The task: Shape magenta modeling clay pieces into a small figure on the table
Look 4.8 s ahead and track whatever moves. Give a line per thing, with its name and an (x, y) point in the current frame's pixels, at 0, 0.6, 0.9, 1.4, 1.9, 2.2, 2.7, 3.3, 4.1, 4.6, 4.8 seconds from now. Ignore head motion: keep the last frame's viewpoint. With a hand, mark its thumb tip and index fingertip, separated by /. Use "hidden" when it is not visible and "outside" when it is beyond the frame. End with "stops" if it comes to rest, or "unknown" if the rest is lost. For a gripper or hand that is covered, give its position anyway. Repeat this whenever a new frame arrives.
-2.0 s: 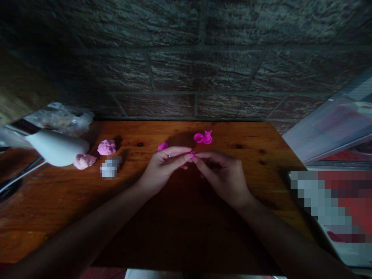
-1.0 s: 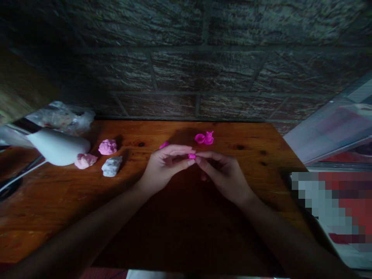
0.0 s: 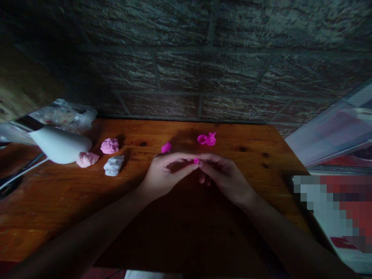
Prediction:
small curled magenta clay piece: (196, 161) (194, 130) (201, 136) (203, 138) stops
magenta clay lump: (166, 148) hidden hidden hidden hidden hidden hidden (177, 150) (190, 165) stops
left hand: (198, 167)/(200, 160) (202, 133)/(197, 127) (206, 138)/(204, 132) (205, 141)/(207, 132) (202, 140)/(206, 132) (204, 142)/(206, 133) (202, 140)/(201, 133) (178, 160)/(179, 148) (191, 170)/(194, 163) (192, 175)/(196, 169) (193, 173)/(197, 168)
right hand: (196, 164)/(189, 162) (194, 169)/(190, 174) (194, 170)/(189, 175) (194, 171)/(190, 175) (194, 171)/(189, 175) (193, 171)/(189, 175) (194, 172)/(190, 176) (195, 167)/(192, 165) (195, 169)/(188, 161) (198, 172)/(191, 169) (199, 169)/(194, 167)

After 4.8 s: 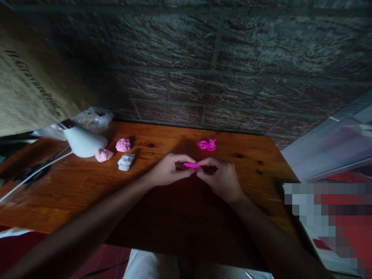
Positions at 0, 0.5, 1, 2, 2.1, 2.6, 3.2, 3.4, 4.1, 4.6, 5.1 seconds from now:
magenta clay lump: (191, 165) (175, 150) (164, 149) (157, 154) stops
tiny magenta clay bit: hidden (215, 154) (199, 161) (194, 165) (194, 165) (192, 166) (196, 160) (198, 161) (198, 165) (197, 161) (194, 164)
left hand: (194, 173)/(198, 170) (178, 154)/(180, 149) (167, 153)/(168, 149) (194, 168)/(197, 170) (195, 169)/(198, 172) (195, 165)/(193, 174) (194, 161)/(193, 168) (195, 163)/(194, 166) (193, 160)/(192, 166) (181, 156)/(182, 157) (168, 156)/(166, 157)
right hand: (199, 170)/(194, 168) (215, 152)/(214, 149) (200, 162)/(200, 158) (194, 167)/(191, 165) (195, 166)/(191, 165) (195, 167)/(190, 167) (198, 161)/(194, 157) (198, 160)/(195, 159) (197, 164)/(197, 166) (198, 163)/(195, 159) (193, 169)/(192, 163)

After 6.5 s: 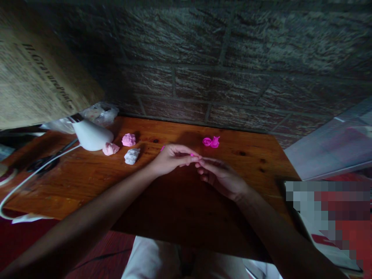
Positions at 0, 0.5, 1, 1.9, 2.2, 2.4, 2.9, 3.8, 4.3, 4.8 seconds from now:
tiny magenta clay bit: (194, 155) (190, 148) (194, 157) (196, 154) (192, 149) (197, 157) (199, 161) (169, 129) (153, 117) (175, 137)
left hand: (200, 160)/(200, 158) (194, 150)/(195, 152) (201, 162)/(198, 163) (200, 159)/(202, 159) (199, 156)/(198, 159) (203, 165)/(200, 168) (201, 165)/(201, 169) (171, 134)/(171, 131) (156, 120)/(158, 119) (165, 128)/(168, 128)
right hand: (199, 161)/(196, 160) (199, 160)/(196, 160) (200, 161)/(195, 163) (199, 159)/(193, 161) (204, 154)/(202, 154) (202, 161)/(194, 152) (202, 163)/(196, 161) (199, 155)/(197, 154) (166, 147)/(162, 148) (180, 148)/(177, 139)

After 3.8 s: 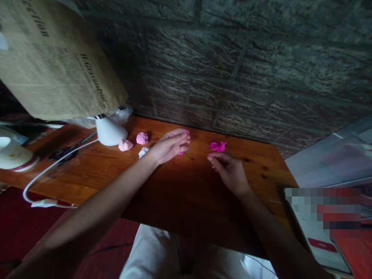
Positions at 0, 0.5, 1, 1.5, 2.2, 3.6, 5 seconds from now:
tiny magenta clay bit: (186, 132) (172, 120) (190, 139) (207, 157) (205, 162) (208, 157) (208, 156)
left hand: (188, 136)/(187, 134) (175, 123)/(175, 122) (183, 131)/(184, 131) (209, 157)/(209, 162) (210, 159)/(207, 165) (207, 161)/(207, 156) (208, 162)/(208, 157)
right hand: (209, 157)/(207, 156) (176, 147)/(173, 149) (191, 150)/(188, 142) (212, 153)/(207, 150) (209, 159)/(204, 157) (209, 159)/(204, 159) (209, 158)/(206, 156)

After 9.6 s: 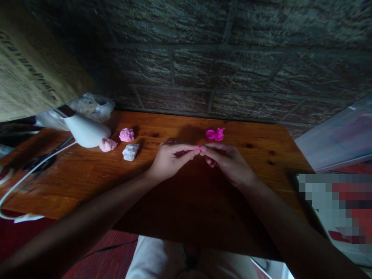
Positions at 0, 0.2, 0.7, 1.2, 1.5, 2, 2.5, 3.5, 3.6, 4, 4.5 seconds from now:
left hand: (197, 154)/(201, 150) (197, 153)/(201, 148) (198, 153)/(203, 148) (199, 153)/(201, 148) (198, 151)/(200, 149) (199, 152)/(200, 150) (201, 151)/(201, 152) (197, 144)/(196, 154) stops
right hand: (197, 151)/(198, 152) (201, 146)/(199, 153) (201, 146)/(199, 152) (201, 146)/(201, 152) (201, 147)/(198, 149) (199, 149)/(198, 148) (200, 153)/(197, 148) (202, 150)/(206, 148) (202, 150)/(205, 148) (202, 149)/(203, 150) (203, 147)/(201, 152)

